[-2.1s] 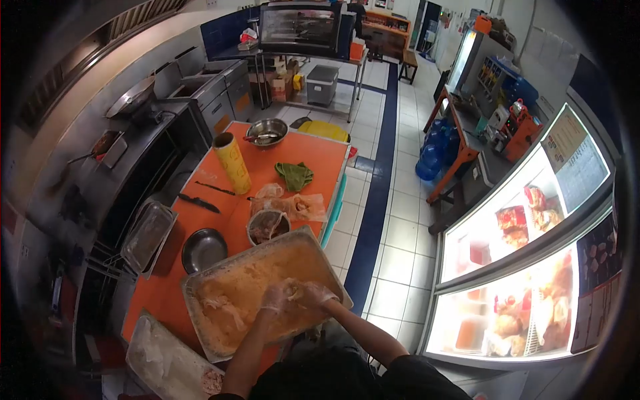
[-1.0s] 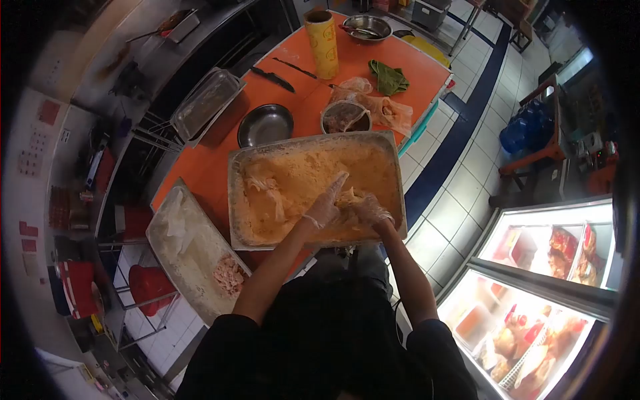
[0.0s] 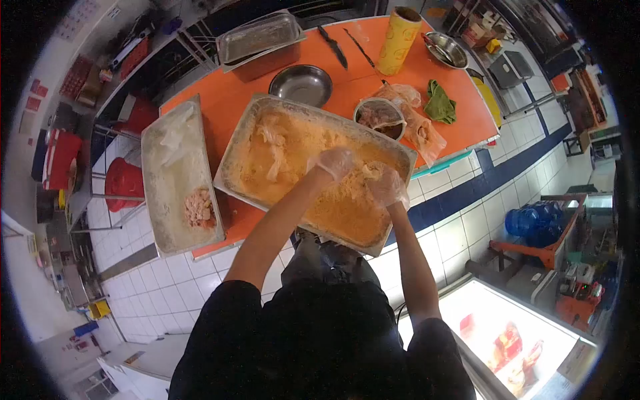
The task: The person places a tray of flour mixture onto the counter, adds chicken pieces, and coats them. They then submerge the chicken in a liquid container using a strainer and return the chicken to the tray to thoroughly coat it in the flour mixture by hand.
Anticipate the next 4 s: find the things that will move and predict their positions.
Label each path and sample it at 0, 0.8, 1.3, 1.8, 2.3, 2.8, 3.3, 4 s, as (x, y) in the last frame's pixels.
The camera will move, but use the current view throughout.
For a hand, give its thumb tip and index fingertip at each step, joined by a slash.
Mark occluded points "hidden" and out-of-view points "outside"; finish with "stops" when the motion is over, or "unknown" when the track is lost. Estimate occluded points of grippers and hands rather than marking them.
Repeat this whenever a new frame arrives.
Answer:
bunch of floured chicken pieces: (373, 173) (373, 189) (349, 203) (298, 194) (185, 180) (135, 93) (151, 63) (184, 63)
left hand: (351, 168)/(346, 161) (339, 206)/(340, 201) (274, 183)/(273, 165) (97, 280)/(99, 271) (69, 209)/(71, 205) (74, 115)/(77, 113) (147, 35)/(152, 37) (233, 27)/(233, 28)
right hand: (366, 176)/(372, 169) (371, 192)/(379, 178) (340, 194)/(353, 188) (302, 187)/(297, 178) (180, 175)/(187, 160) (132, 90)/(138, 84) (149, 59)/(157, 56) (181, 64)/(188, 65)

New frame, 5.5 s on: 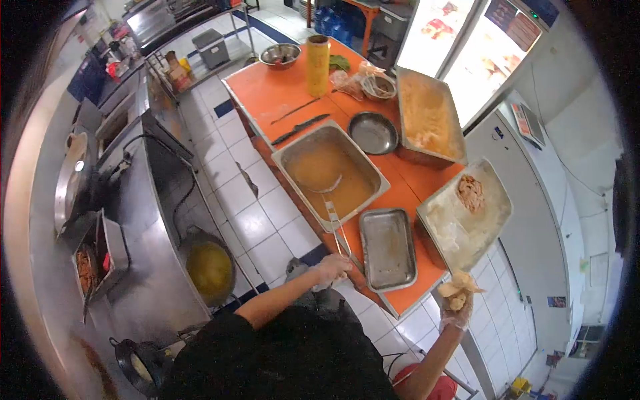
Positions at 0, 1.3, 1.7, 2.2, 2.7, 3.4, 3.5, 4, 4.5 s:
bunch of floured chicken pieces: (458, 290) (313, 159) (319, 159) (321, 159) (322, 163) (313, 150) stops
long-handled wire strainer: (319, 174) (308, 155) (310, 152) (308, 151) (305, 150) (307, 150) (309, 149) (314, 150) (316, 148)
left hand: (350, 264)/(349, 268) (289, 226)/(288, 232) (302, 214)/(297, 221) (299, 218)/(296, 226) (299, 215)/(297, 221) (290, 228)/(289, 231) stops
right hand: (471, 282)/(464, 274) (318, 162)/(321, 151) (326, 163)/(327, 158) (328, 160)/(328, 155) (326, 170)/(326, 163) (317, 157)/(328, 143) (314, 161)/(326, 139) (317, 163)/(322, 131) (317, 160)/(320, 139)

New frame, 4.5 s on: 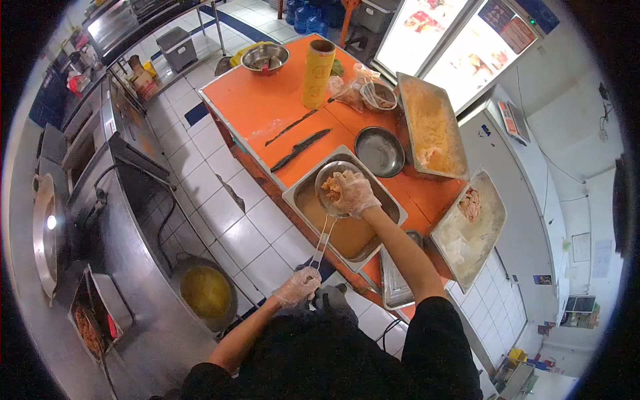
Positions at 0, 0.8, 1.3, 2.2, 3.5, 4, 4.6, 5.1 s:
bunch of floured chicken pieces: (335, 187) (332, 189) (341, 188) (351, 191) (422, 129) stops
long-handled wire strainer: (339, 189) (339, 188) (341, 191) (336, 196) (339, 204) stops
left hand: (319, 282)/(318, 283) (320, 281)/(320, 281) (318, 283)/(316, 286) (326, 283)/(324, 286) (267, 281)/(265, 274) (508, 322)/(507, 315) (528, 287)/(527, 282) (547, 187)/(543, 182)
right hand: (337, 199)/(338, 175) (338, 207)/(332, 173) (337, 198)/(337, 186) (359, 204)/(353, 185) (497, 224)/(496, 216) (510, 318)/(509, 313) (541, 301)/(543, 301) (557, 229)/(556, 227)

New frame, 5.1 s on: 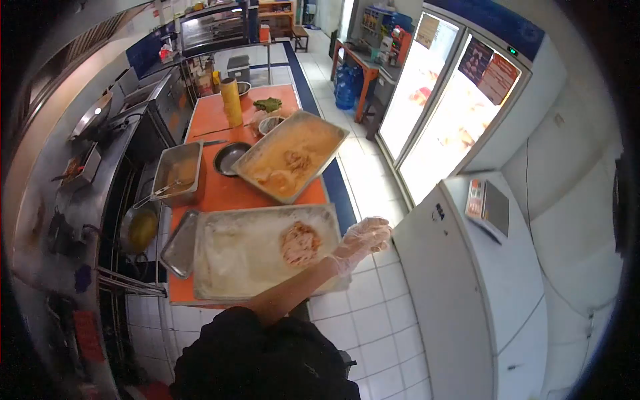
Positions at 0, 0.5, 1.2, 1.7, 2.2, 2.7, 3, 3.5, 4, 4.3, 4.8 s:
bunch of floured chicken pieces: (297, 160) (297, 160) (297, 160) (297, 160) (302, 146) (298, 151) (304, 146) (304, 146) (303, 137) (306, 152) (307, 152)
left hand: (385, 231)/(386, 225) (374, 178)/(372, 176) (291, 170)/(283, 174) (293, 162)/(285, 170) (295, 152)/(290, 154) (293, 149)/(293, 161) (288, 144)/(280, 156) (295, 150)/(284, 162) (294, 139)/(296, 147) (290, 151)/(280, 159) (307, 156)/(300, 161)
right hand: (474, 367)/(472, 363) (477, 208)/(476, 208) (338, 126)/(334, 129) (310, 145)/(307, 145) (301, 134)/(296, 137) (297, 147)/(299, 149) (309, 142)/(302, 141) (312, 142)/(308, 145) (309, 141)/(304, 141) (303, 145)/(301, 145) (315, 156)/(308, 154)

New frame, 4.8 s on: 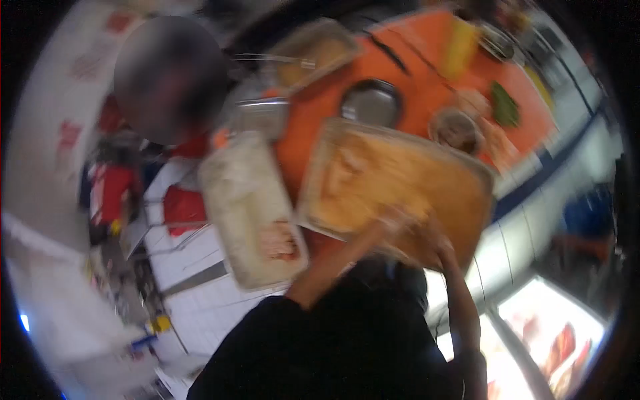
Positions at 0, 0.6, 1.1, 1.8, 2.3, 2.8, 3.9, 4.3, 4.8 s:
bunch of floured chicken pieces: (415, 215) (432, 210) (420, 209) (424, 207) (420, 200) (424, 211) (423, 199) (431, 208) (425, 199)
left hand: (414, 215)/(411, 203) (406, 205)/(404, 181) (412, 238)/(415, 216) (415, 215)/(418, 192) (403, 211)/(420, 186) (411, 222)/(417, 189) (408, 221)/(416, 179) (426, 211)/(430, 190) (415, 215)/(415, 176)
right hand: (414, 230)/(421, 215) (440, 221)/(447, 204) (414, 230)/(424, 219) (431, 219)/(433, 199) (427, 215)/(430, 195) (442, 224)/(443, 196) (434, 219)/(439, 188) (423, 219)/(430, 208) (433, 223)/(445, 195)

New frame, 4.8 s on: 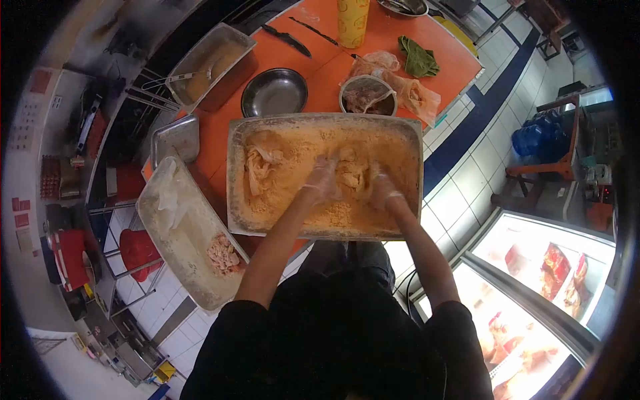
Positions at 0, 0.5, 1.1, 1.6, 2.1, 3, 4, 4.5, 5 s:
bunch of floured chicken pieces: (351, 172) (351, 174) (348, 169) (352, 172) (352, 172) (376, 154) (365, 175) (349, 168) (352, 180)
left hand: (344, 192)/(335, 152) (343, 190)/(344, 171) (339, 189)/(337, 157) (331, 187)/(325, 161) (329, 188)/(325, 176) (324, 170)/(318, 161) (307, 176)/(313, 172) (286, 174)/(291, 176) (329, 166)/(328, 162)
right hand: (368, 193)/(372, 163) (356, 185)/(359, 166) (352, 185)/(356, 156) (386, 181)/(381, 167) (370, 174)/(377, 167) (375, 158)/(380, 152) (371, 178)/(374, 172) (351, 173)/(356, 162) (345, 190)/(339, 174)

